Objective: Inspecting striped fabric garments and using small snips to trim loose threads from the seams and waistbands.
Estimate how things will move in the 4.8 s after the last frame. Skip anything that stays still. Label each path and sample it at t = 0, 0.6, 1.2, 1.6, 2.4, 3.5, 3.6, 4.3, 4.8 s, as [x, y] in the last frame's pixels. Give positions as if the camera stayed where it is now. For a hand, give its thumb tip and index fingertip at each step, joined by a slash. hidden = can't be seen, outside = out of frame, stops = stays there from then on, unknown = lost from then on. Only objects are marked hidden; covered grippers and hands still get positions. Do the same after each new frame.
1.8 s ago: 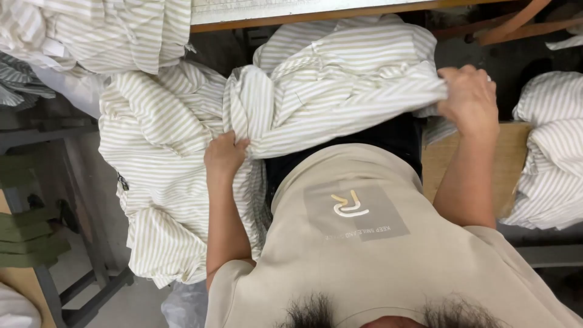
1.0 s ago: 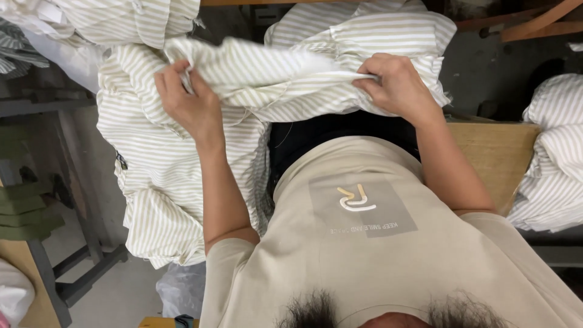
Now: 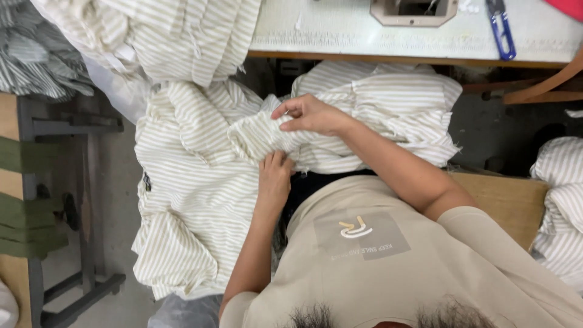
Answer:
beige and white striped garment: [355, 123] [360, 126] [356, 128] [361, 132] [355, 130] [379, 126] [383, 127] [390, 123] [387, 120]
left hand: [293, 172]/[291, 168] [285, 162]/[291, 161] [250, 157]/[256, 147] [285, 178]/[275, 174] [251, 156]/[244, 153] [313, 119]/[307, 117] [316, 126]/[311, 116] [312, 113]/[312, 107] [304, 126]/[306, 116]
right hand: [280, 128]/[272, 115] [291, 95]/[291, 88] [296, 127]/[316, 128] [298, 127]/[316, 132] [298, 125]/[301, 122] [319, 109]/[315, 106] [324, 107]/[319, 104] [310, 124]/[310, 97] [317, 110]/[311, 113]

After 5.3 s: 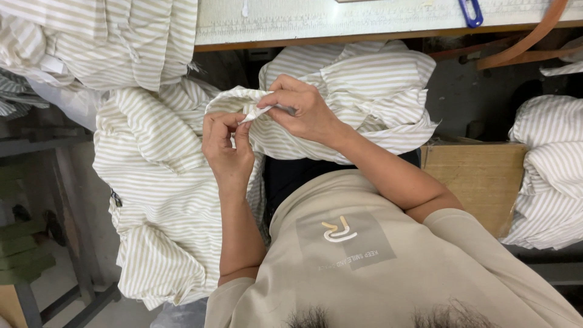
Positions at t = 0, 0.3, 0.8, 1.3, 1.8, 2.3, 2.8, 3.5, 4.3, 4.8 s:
beige and white striped garment: [337, 108] [334, 110] [331, 115] [337, 116] [345, 114] [349, 118] [349, 121] [326, 114] [318, 112] [308, 118]
left hand: [247, 117]/[245, 115] [247, 125]/[244, 128] [244, 121]/[249, 122] [264, 134]/[267, 132] [270, 120]/[272, 115] [261, 121]/[271, 125] [264, 131]/[269, 130] [185, 93]/[191, 92] [137, 98]/[144, 96] [81, 138]/[89, 128]
right hand: [264, 107]/[257, 108] [265, 119]/[256, 110] [270, 122]/[273, 101] [272, 106]/[261, 101] [278, 109]/[284, 108] [279, 120]/[280, 124] [266, 115]/[252, 120] [350, 123]/[343, 119] [325, 133]/[338, 132] [352, 116]/[364, 133]

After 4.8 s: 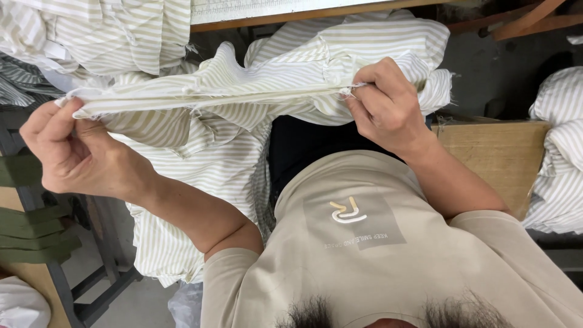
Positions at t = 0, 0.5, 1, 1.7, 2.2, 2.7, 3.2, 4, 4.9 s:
beige and white striped garment: [301, 84] [297, 79] [316, 74] [317, 76] [341, 74] [338, 73] [338, 71] [339, 77] [355, 46]
left hand: [74, 109]/[77, 97] [156, 57]/[145, 54] [206, 42]/[198, 39] [217, 46]/[212, 46] [262, 52]/[257, 49] [292, 66]/[294, 73] [283, 84]/[276, 93] [268, 62]/[265, 69] outside
right hand: [349, 83]/[361, 101] [400, 61]/[415, 88] [411, 58]/[427, 81] [418, 66]/[432, 86] [417, 84]/[430, 86] [298, 65]/[301, 60] [354, 19]/[355, 30] [371, 45]/[371, 53] outside/[416, 1]

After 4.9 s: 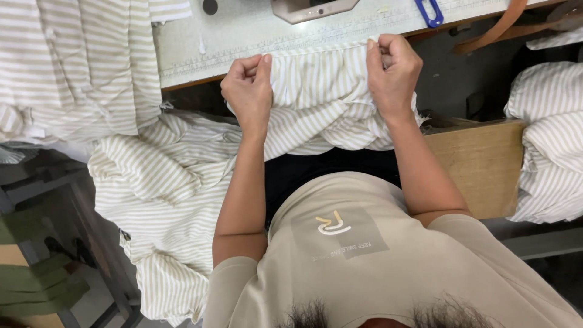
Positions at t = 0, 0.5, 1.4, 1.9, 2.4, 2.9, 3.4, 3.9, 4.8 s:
beige and white striped garment: [323, 98] [324, 96] [325, 96] [334, 102] [329, 97] [327, 101] [323, 113] stops
blue-handled thread snips: [429, 11] [429, 11] [429, 11] [429, 11] outside [409, 47] [360, 60] [357, 60] [350, 60]
left hand: [266, 56]/[263, 59] [266, 58]/[264, 59] [266, 60]/[258, 55] [358, 37]/[357, 36] [322, 22]/[320, 17] [324, 29]/[323, 25] [333, 38]/[332, 38] [347, 53]/[348, 56] [347, 61]/[343, 68]
right hand: [372, 41]/[374, 53] [375, 33]/[374, 41] [375, 34]/[376, 39] [369, 31]/[371, 36] outside [415, 49]/[410, 47] [353, 69]/[351, 67] [356, 67]/[352, 71] [349, 69]/[357, 85]

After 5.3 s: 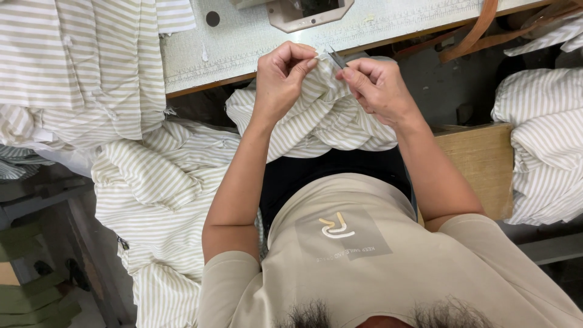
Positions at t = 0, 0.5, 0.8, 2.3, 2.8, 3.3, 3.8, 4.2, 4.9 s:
beige and white striped garment: [319, 111] [316, 112] [315, 113] [296, 115] [268, 128] [293, 237] [317, 136] [310, 132] [315, 147]
blue-handled thread snips: [340, 62] [331, 62] [330, 63] hidden hidden hidden [424, 28] stops
left hand: [316, 60]/[315, 59] [318, 68]/[321, 71] [319, 69]/[319, 70] unknown
right hand: [344, 71]/[347, 88] [332, 68]/[329, 80] [332, 71]/[334, 85] [286, 83]/[320, 76] [377, 72]/[386, 88] [424, 272]/[383, 262] [327, 95]/[332, 74] [385, 112]/[376, 106] [294, 125]/[280, 124]

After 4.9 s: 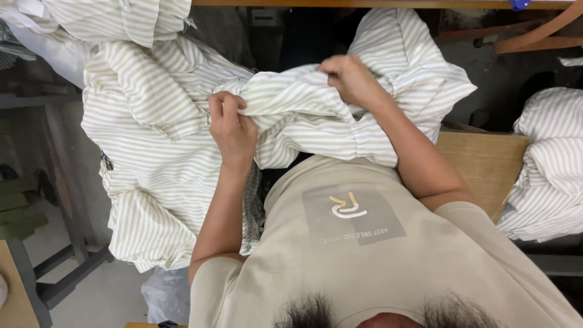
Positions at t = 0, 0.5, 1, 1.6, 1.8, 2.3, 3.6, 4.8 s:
beige and white striped garment: [346, 109] [337, 99] [344, 100] [338, 99] [339, 100] [340, 106] [336, 104] [335, 104]
left hand: [234, 121]/[243, 110] [243, 132]/[245, 122] [284, 75]/[297, 70] [279, 97]/[291, 95] [278, 96]/[288, 90] [275, 74]/[274, 79] [274, 78]/[271, 70] [262, 66]/[260, 68]
right hand: [328, 80]/[314, 74] [299, 51]/[290, 28] [313, 78]/[312, 78] [342, 45]/[346, 37] [344, 43]/[345, 36] [295, 76]/[295, 67] [290, 59]/[287, 56] [295, 57]/[284, 58]

